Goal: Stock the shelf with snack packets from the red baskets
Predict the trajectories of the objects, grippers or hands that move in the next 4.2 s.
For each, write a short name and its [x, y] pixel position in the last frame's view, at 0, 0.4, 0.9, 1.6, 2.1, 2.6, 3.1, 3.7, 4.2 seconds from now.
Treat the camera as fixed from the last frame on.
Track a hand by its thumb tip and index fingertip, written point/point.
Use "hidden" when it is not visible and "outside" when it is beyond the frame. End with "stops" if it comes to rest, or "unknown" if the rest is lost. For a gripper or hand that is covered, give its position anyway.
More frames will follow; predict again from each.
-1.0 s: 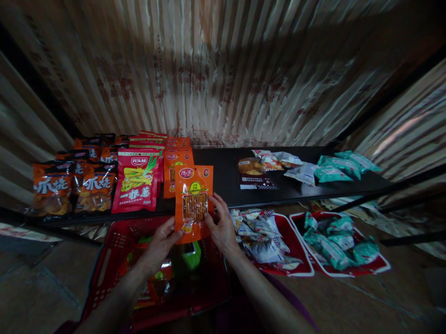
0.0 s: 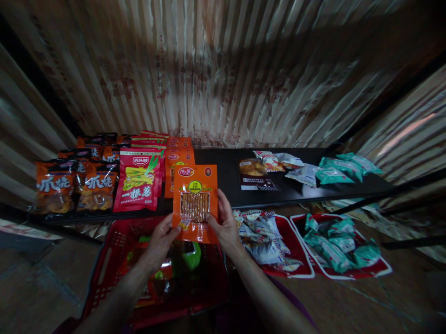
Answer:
orange snack stick packet: [195, 203] [196, 204] [195, 204] [196, 217] [181, 223] [183, 231] [192, 236] [193, 242] [198, 240]
left hand: [184, 225]/[186, 214] [184, 226]/[186, 214] [184, 226]/[185, 214] [183, 222]/[188, 209] [164, 217]/[184, 214] [170, 224]/[184, 223] [173, 225]/[185, 223] [180, 233]/[184, 228] [182, 238]/[187, 226]
right hand: [208, 213]/[217, 191] [208, 213]/[218, 191] [207, 213]/[217, 190] [200, 235]/[202, 202] [185, 244]/[179, 221] [201, 220]/[200, 209] [205, 218]/[206, 204] [210, 212]/[209, 203] [213, 211]/[213, 202]

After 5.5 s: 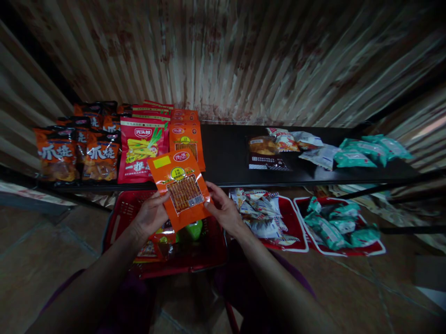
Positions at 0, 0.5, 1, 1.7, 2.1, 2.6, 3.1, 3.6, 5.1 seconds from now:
orange snack stick packet: [182, 189] [185, 191] [196, 202] [201, 185] [200, 184] [207, 187] [214, 170] [187, 146] [184, 148]
left hand: [172, 194]/[177, 182] [174, 191]/[184, 186] [177, 197]/[189, 187] [193, 207]/[194, 186] [191, 204]/[171, 175] [193, 201]/[192, 203] [199, 183]/[197, 174] [173, 165]/[176, 156] [178, 172]/[181, 166]
right hand: [204, 204]/[204, 184] [210, 206]/[200, 186] [201, 224]/[197, 190] [217, 220]/[217, 211] [217, 210]/[211, 200] [218, 205]/[213, 197] [223, 181]/[222, 180] [196, 154]/[197, 156] [193, 162]/[190, 152]

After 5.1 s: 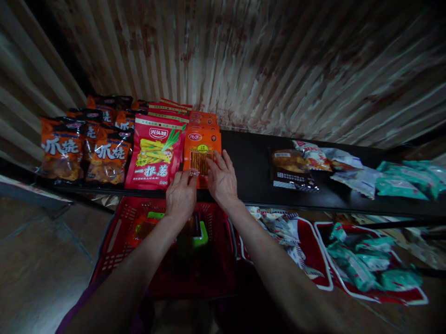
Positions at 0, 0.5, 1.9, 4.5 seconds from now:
left hand: [193, 183]/[197, 175] [194, 185]/[200, 173] [202, 189]/[206, 176] [166, 248]/[163, 242]
right hand: [211, 172]/[207, 160] [197, 155]/[198, 145] [194, 135]/[196, 127] [187, 252]/[183, 243]

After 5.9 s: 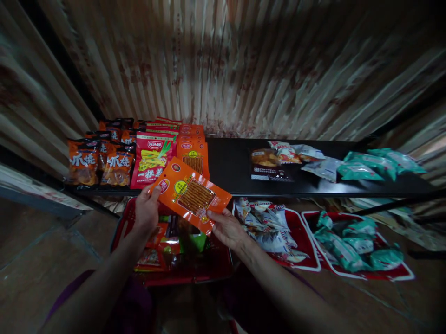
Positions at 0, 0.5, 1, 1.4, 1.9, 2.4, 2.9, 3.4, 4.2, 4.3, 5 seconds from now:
orange snack stick packet: [193, 194] [190, 197] [187, 197] [190, 193] [187, 190] [189, 191] [194, 188] [192, 184] [184, 206] [185, 208] [181, 231]
left hand: [161, 185]/[157, 181] [161, 180]/[160, 179] [161, 182]/[159, 179] [171, 189]/[170, 184] [175, 191]/[174, 186] [175, 189]/[175, 181] [184, 199]/[186, 187] [184, 199]/[184, 184] [163, 183]/[170, 178] [161, 186]/[166, 180] [170, 192]/[168, 197]
right hand: [208, 213]/[207, 203] [199, 219]/[200, 208] [196, 220]/[197, 208] [197, 216]/[199, 205] [195, 220]/[198, 211] [192, 222]/[195, 214] [195, 218]/[198, 210] [207, 210]/[209, 207] [208, 220]/[207, 216] [209, 221]/[208, 218] [210, 237]/[207, 235]

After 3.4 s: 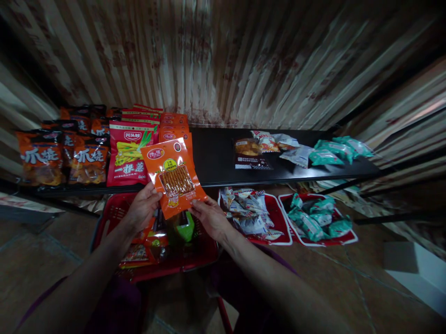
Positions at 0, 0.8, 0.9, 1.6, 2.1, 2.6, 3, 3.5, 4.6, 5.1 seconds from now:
orange snack stick packet: [175, 177] [167, 200] [169, 203] [165, 226] [169, 232] [169, 233] [184, 208] [191, 210] stops
left hand: [167, 193]/[167, 178] [142, 178]/[151, 172] [140, 181]/[147, 174] [150, 187]/[149, 193] [158, 191]/[158, 197] [163, 192]/[164, 196] [163, 193]/[163, 174] [188, 214]/[188, 193] [177, 202]/[192, 206] [170, 193]/[172, 191]
right hand: [192, 202]/[194, 199] [193, 212]/[192, 208] [194, 213]/[193, 210] [195, 229]/[193, 227] [192, 234]/[184, 228] [187, 227]/[175, 225] [201, 210]/[190, 200] [193, 228]/[188, 203] [210, 187]/[205, 188] [205, 191]/[201, 192]

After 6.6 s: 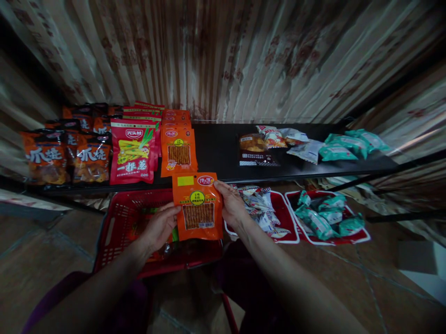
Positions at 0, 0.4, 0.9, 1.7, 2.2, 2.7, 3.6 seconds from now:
orange snack stick packet: [198, 207] [197, 210] [189, 202] [201, 193] [193, 181] [189, 178] [195, 183]
left hand: [183, 208]/[184, 204] [183, 206]/[183, 203] [174, 200]/[176, 195] [189, 218]/[191, 201] [183, 212]/[182, 195] [185, 209]/[183, 193] [188, 215]/[194, 199]
right hand: [213, 184]/[215, 183] [214, 182]/[215, 182] [209, 191]/[210, 188] [217, 183]/[218, 180] [216, 188]/[214, 178] [208, 200]/[204, 177] [193, 212]/[200, 178]

